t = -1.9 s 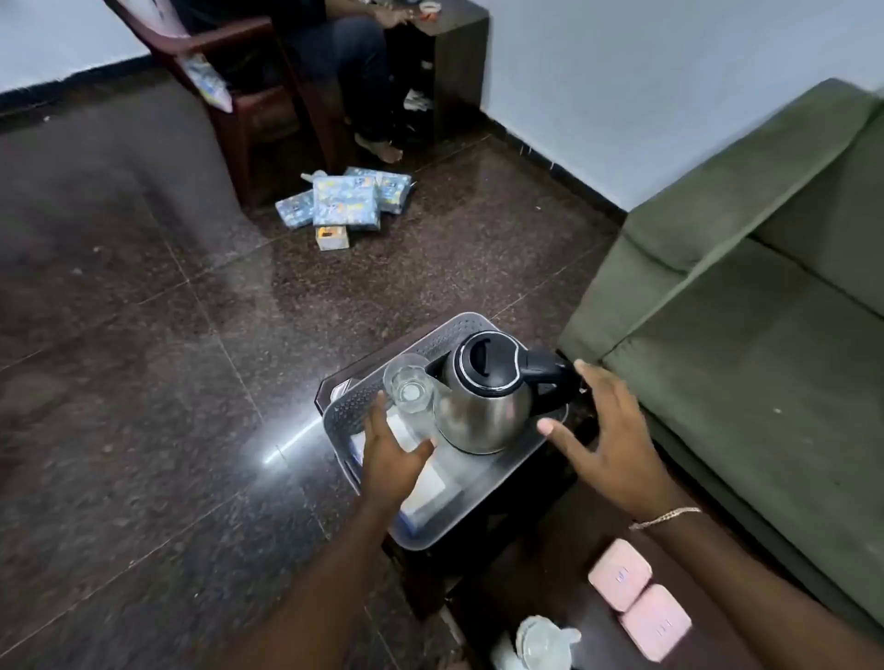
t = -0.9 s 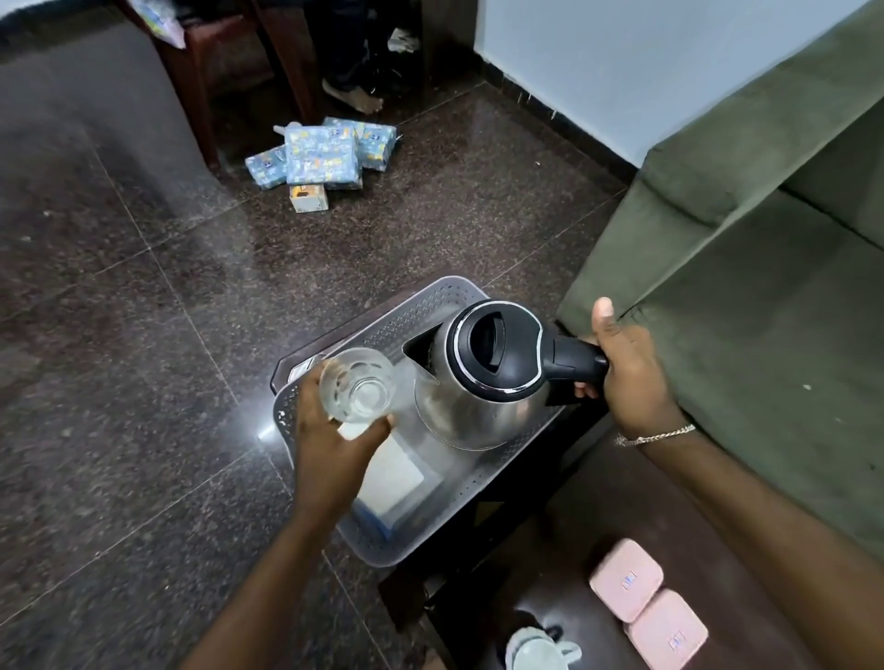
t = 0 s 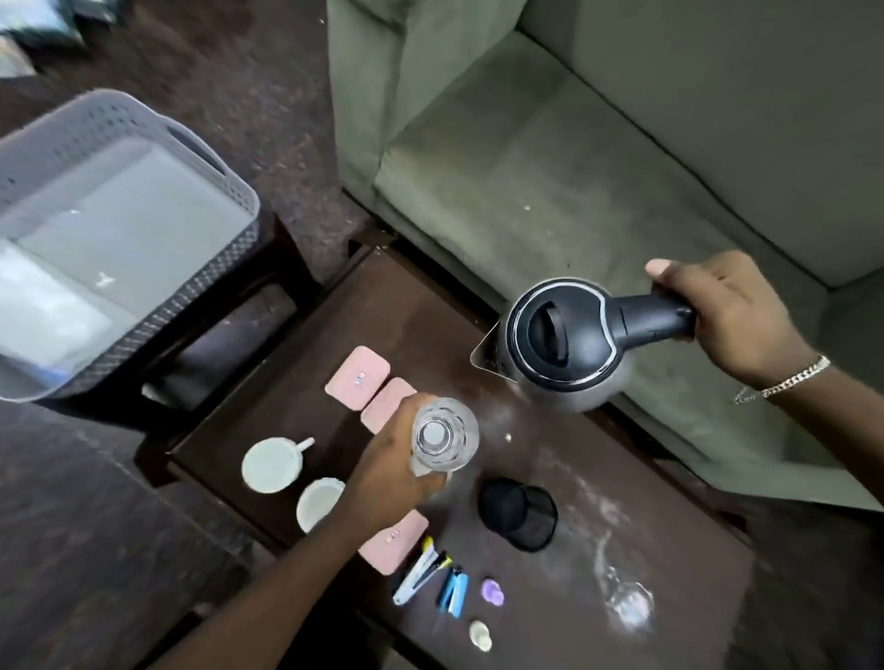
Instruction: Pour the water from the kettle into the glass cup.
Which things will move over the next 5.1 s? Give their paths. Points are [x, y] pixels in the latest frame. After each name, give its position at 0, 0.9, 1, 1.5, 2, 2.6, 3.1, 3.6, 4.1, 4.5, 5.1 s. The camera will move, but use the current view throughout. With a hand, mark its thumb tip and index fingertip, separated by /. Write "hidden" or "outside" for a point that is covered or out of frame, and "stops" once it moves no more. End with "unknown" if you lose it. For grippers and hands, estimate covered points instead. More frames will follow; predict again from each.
steel electric kettle: [566, 345] [576, 428] [577, 430] [582, 444] [581, 448] [584, 448] [585, 447] [603, 437] [552, 372] [390, 296] [87, 145]
clear drinking glass: [442, 435] [473, 451] stops
left hand: [442, 478]/[442, 406] [472, 488]/[467, 426] [472, 487]/[467, 427] [468, 487]/[462, 433] [470, 487]/[460, 434] [471, 487]/[458, 433] [470, 492]/[457, 435] [497, 511]/[451, 418] [496, 458]/[445, 346] [379, 386]/[313, 268] [83, 236]/outside
right hand: [650, 261]/[682, 324] [586, 378]/[621, 416] [582, 379]/[623, 420] [582, 395]/[626, 430] [578, 398]/[627, 435] [580, 396]/[628, 437] [594, 383]/[641, 434] [649, 363]/[688, 416] [656, 297]/[650, 356] [491, 194]/[491, 270] [150, 6]/[167, 87]

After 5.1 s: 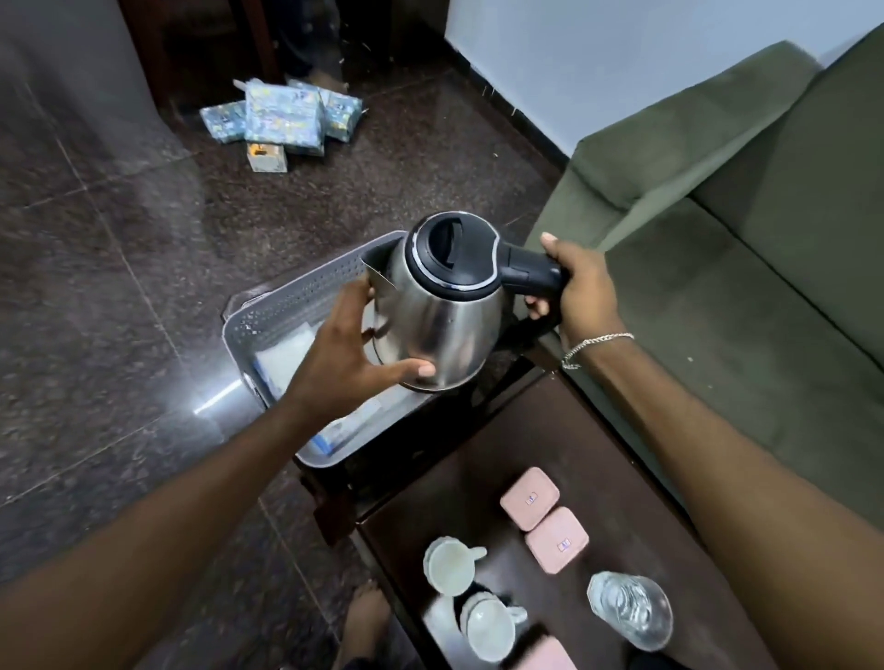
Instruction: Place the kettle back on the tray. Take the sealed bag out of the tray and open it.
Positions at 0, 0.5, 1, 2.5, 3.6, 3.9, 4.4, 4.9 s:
steel electric kettle: [442, 300] [411, 302] stops
clear zip bag with blue seal: [293, 370] [293, 370] [293, 370] [392, 414] outside outside outside outside
left hand: [432, 367]/[391, 274] [401, 350]/[363, 277] [391, 364]/[350, 282] [397, 409]/[388, 410] [852, 638]/outside [860, 644]/outside outside outside
right hand: [539, 236]/[530, 284] [483, 256]/[481, 280] [495, 246]/[476, 268] [390, 418]/[392, 433] outside outside outside outside

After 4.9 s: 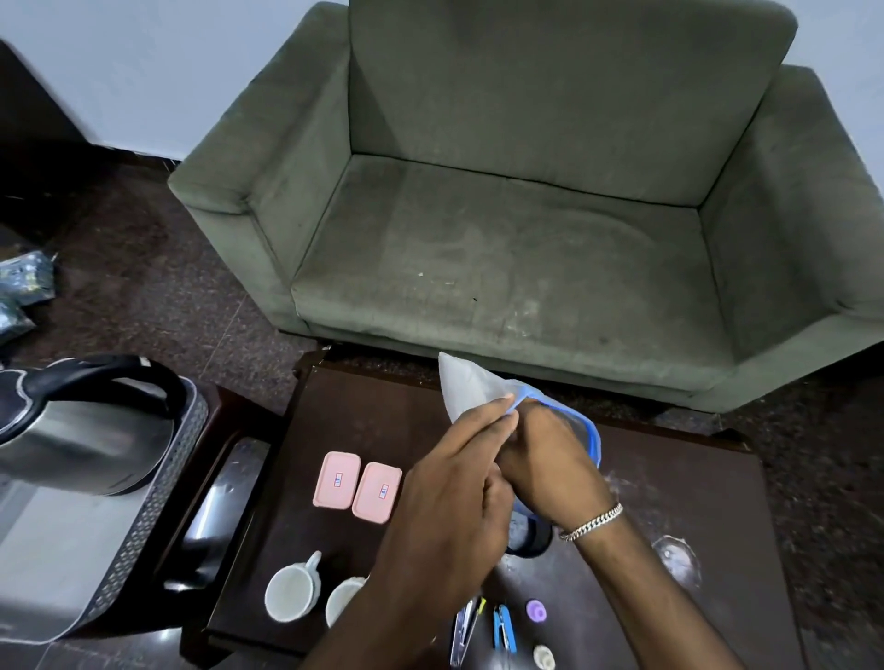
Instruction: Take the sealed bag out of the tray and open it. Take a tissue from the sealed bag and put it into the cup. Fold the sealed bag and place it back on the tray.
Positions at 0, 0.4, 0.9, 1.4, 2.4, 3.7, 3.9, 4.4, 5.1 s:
clear zip bag with blue seal: [495, 401] [486, 405] [481, 428] [452, 479] [430, 491] [467, 474] [487, 473] [488, 440] [497, 457]
white tissue: hidden hidden hidden [460, 425] [554, 521] [531, 533] stops
left hand: [488, 467]/[517, 409] [454, 460]/[480, 401] [437, 463]/[452, 410] [421, 459]/[437, 414] [384, 486]/[400, 443] [399, 454]/[402, 450] [418, 480]/[421, 434] [459, 461]/[414, 367] [458, 463]/[451, 407]
right hand: [495, 434]/[503, 449] [466, 425]/[477, 440] [451, 462]/[437, 432] [474, 460]/[443, 425] [588, 511]/[565, 499] [509, 489]/[521, 491] [531, 455]/[554, 451] [556, 402]/[575, 341] [541, 469]/[549, 419]

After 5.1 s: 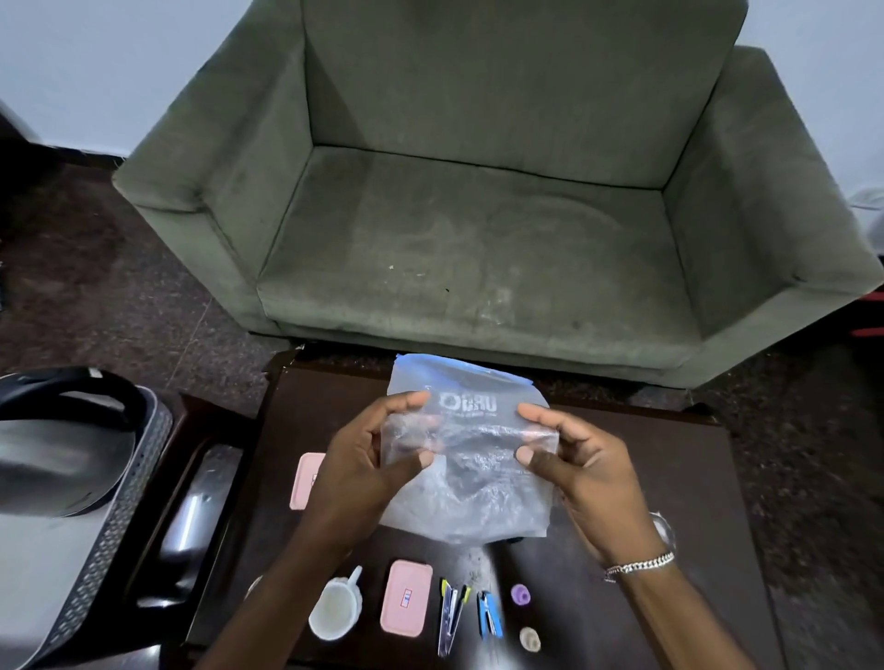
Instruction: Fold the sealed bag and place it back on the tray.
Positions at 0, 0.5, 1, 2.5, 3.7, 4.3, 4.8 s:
clear zip bag with blue seal: [468, 449] [473, 478] [430, 463] outside [2, 592] outside outside
left hand: [431, 457]/[421, 401] [420, 448]/[417, 423] [370, 429]/[341, 425] outside [1, 623]/[21, 554] [2, 623]/outside [159, 590]/[153, 538]
right hand: [515, 457]/[520, 407] [526, 453]/[521, 430] [488, 416]/[492, 435] [4, 589]/[26, 576] [22, 617]/[30, 601] [14, 601]/[12, 590] [218, 561]/[219, 554]

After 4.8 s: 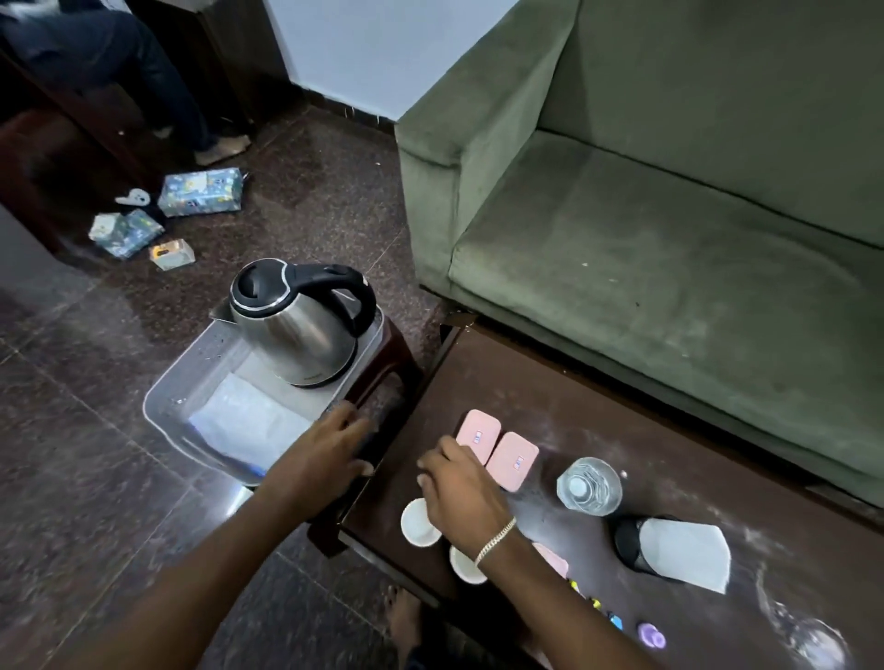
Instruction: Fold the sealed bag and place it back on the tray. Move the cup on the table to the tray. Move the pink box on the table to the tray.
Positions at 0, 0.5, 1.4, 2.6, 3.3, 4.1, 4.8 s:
small white mug: [420, 522] [430, 522] [241, 393] [243, 351] stops
small white mug: [467, 564] [470, 554] [321, 410] [306, 402] stops
left hand: [369, 473]/[372, 430] [430, 559]/[427, 507] [263, 413]/[226, 377] [259, 362]/[232, 338] [256, 389]/[215, 341] [446, 450]/[444, 413] [464, 451]/[486, 406]
right hand: [424, 472]/[421, 466] [454, 583]/[473, 520] [297, 436]/[326, 379] [293, 428]/[318, 389] [297, 418]/[323, 384] [478, 472]/[497, 444] [494, 492]/[518, 435]

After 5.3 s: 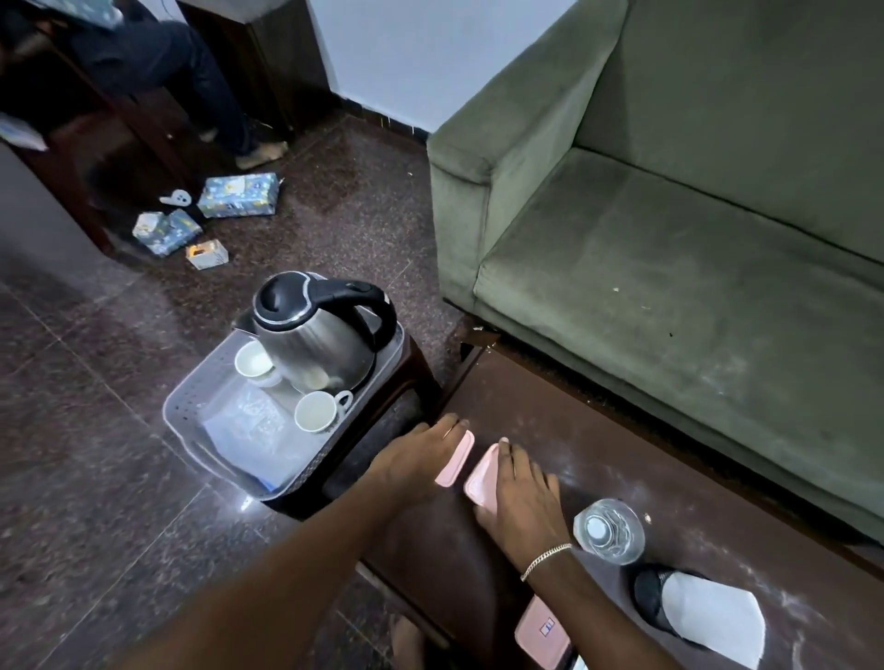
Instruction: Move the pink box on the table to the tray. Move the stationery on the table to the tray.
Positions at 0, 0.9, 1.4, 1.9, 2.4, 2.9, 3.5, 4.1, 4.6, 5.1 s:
pink lidded box: [453, 457] [203, 408] [225, 407] [231, 401] [229, 395] [210, 396] stops
pink lidded box: [486, 479] [247, 458] [258, 455] [261, 463] [263, 463] [283, 459] stops
pink lidded box: [543, 631] [543, 631] [543, 631] [543, 631] [543, 631] [543, 631] [543, 631] [559, 637] [553, 631] [445, 560]
silver stapler with yellow tips: hidden hidden hidden hidden hidden hidden hidden [575, 667] [565, 659] [496, 598]
left hand: [441, 466]/[466, 416] [184, 441]/[217, 370] [198, 432]/[236, 371] [236, 426]/[229, 371] [216, 433]/[217, 391] [254, 431]/[247, 386] [476, 573]/[481, 496] [529, 669]/[564, 585] [526, 650]/[561, 579] [419, 586]/[457, 508]
right hand: [479, 503]/[506, 437] [229, 493]/[257, 431] [252, 465]/[258, 443] [246, 472]/[272, 433] [252, 479]/[268, 433] [287, 476]/[294, 425] [538, 598]/[545, 545] outside/[600, 657] outside/[583, 653] [481, 668]/[514, 591]

